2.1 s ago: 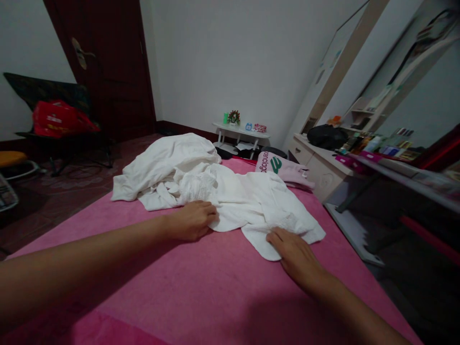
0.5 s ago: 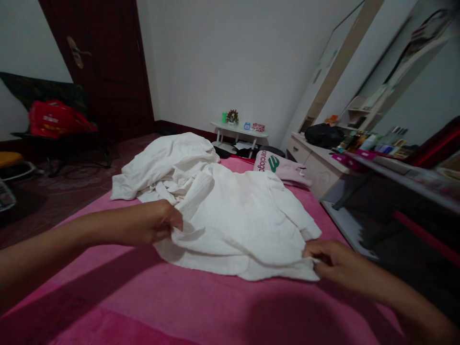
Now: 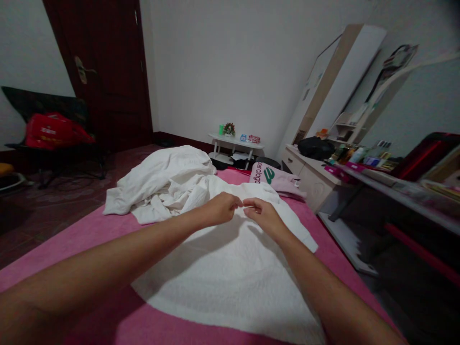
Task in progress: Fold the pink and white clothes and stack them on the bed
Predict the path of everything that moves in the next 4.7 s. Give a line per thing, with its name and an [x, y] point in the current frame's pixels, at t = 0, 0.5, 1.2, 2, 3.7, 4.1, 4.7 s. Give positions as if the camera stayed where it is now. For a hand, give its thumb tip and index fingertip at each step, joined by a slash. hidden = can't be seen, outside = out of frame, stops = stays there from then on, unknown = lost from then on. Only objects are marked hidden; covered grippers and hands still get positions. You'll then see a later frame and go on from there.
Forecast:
white button-up blouse: [234, 254] [236, 238] [239, 237] [237, 244] [225, 238] [229, 242] [230, 240]
left hand: [231, 208]/[243, 208] [216, 198]/[218, 188] [222, 200]/[222, 192] [224, 204]/[221, 194] [226, 144]/[226, 146] [199, 219]/[203, 206] [172, 238]/[175, 220]
right hand: [247, 209]/[242, 202] [274, 199]/[277, 196] [275, 193]/[273, 186] [247, 202]/[255, 196] [250, 198]/[250, 195] [249, 200]/[254, 197] [234, 200]/[246, 196]

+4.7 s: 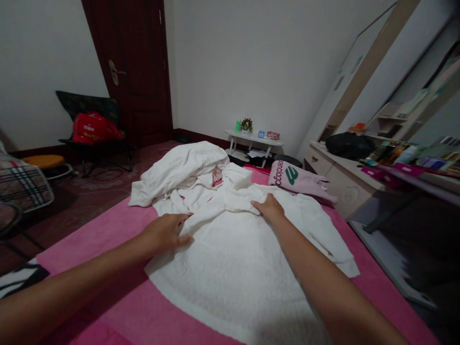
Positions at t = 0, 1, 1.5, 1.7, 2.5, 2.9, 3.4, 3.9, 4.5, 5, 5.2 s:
white button-up blouse: [248, 244] [273, 244] [265, 232] [264, 230] [267, 229] [266, 233] [267, 242] [276, 246] stops
left hand: [190, 236]/[192, 218] [262, 243]/[265, 244] [254, 223]/[256, 217] [253, 223]/[257, 213] [254, 225]/[257, 209] [254, 225]/[257, 210] [254, 225]/[256, 212] [257, 223]/[258, 224] stops
right hand: [252, 201]/[266, 197] [288, 199]/[288, 190] [255, 175]/[254, 171] [249, 183]/[250, 178] [266, 184]/[268, 176] [247, 190]/[251, 184] [262, 196]/[259, 194] [338, 226]/[338, 229] [354, 220]/[359, 217] [356, 234]/[362, 234] unknown

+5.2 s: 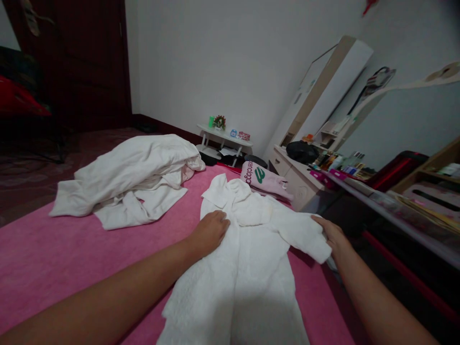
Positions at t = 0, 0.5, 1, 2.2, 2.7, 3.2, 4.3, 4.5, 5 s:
white button-up blouse: [244, 247] [244, 249] [242, 248] [235, 245] [205, 218] [227, 243] [231, 250] [236, 248] [243, 265]
left hand: [227, 227]/[230, 227] [223, 225]/[231, 221] [222, 223]/[227, 218] [216, 250]/[223, 227] [240, 165]/[249, 144] outside/[297, 341] [221, 192]/[227, 185] [221, 265]/[231, 246] [214, 315]/[216, 317]

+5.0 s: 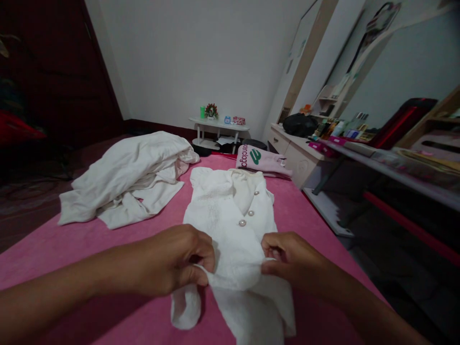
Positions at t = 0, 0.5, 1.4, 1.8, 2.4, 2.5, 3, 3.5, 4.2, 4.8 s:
white button-up blouse: [234, 240] [226, 254] [220, 254] [223, 255] [224, 253] [223, 255] stops
left hand: [205, 284]/[207, 286] [224, 243]/[228, 244] [224, 221]/[234, 209] [228, 224]/[231, 221] [230, 227]/[233, 223] [227, 225]/[232, 222] [225, 219]/[233, 218] [225, 216]/[231, 212] [226, 217]/[230, 216] [222, 217]/[229, 206]
right hand: [262, 271]/[269, 267] [253, 238]/[251, 232] [239, 225]/[237, 220] [247, 234]/[246, 226] [254, 216]/[255, 216] [243, 216]/[242, 214] [236, 215]/[231, 216] unknown

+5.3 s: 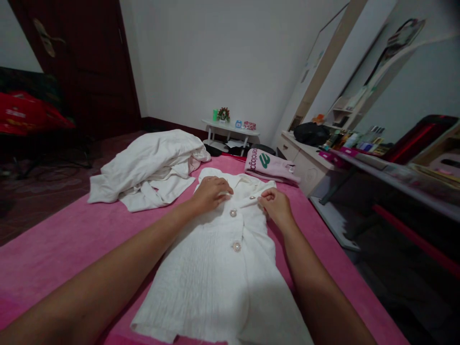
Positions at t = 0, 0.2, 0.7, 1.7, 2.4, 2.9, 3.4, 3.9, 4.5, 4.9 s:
left hand: [229, 199]/[232, 195] [219, 188]/[232, 185] [223, 181]/[226, 181] [239, 192]/[240, 193] [235, 198]/[246, 200] [239, 196]/[243, 193] [238, 195]/[243, 192] [237, 199]/[240, 195] [238, 195]/[249, 177] [244, 196]/[244, 178]
right hand: [258, 199]/[260, 197] [262, 197]/[260, 195] [251, 201]/[249, 202] [245, 204]/[243, 204] [244, 195]/[244, 196] [245, 190]/[245, 193] [239, 196]/[241, 192] [241, 194]/[241, 197] [241, 192]/[246, 194] [243, 187]/[244, 193]

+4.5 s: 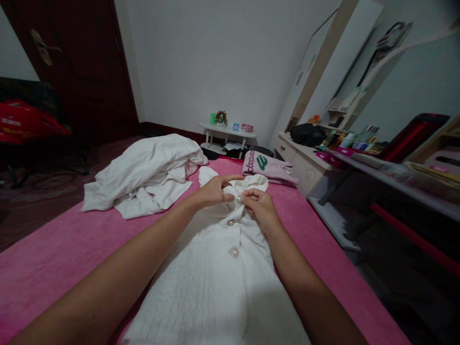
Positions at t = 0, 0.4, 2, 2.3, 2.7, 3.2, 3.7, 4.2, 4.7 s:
white button-up blouse: [224, 251] [224, 252] [223, 251] [225, 249] [241, 238] [232, 196] [222, 206] [232, 198] [236, 201]
left hand: [234, 199]/[245, 180] [240, 200]/[240, 181] [229, 188]/[231, 181] [229, 194]/[229, 184] [242, 191]/[241, 183] [205, 166]/[208, 164] [212, 258]/[218, 227] [201, 230]/[195, 224] [128, 212]/[134, 212]
right hand: [238, 196]/[243, 197] [240, 191]/[241, 197] [251, 203]/[252, 203] [252, 207]/[255, 197] unknown

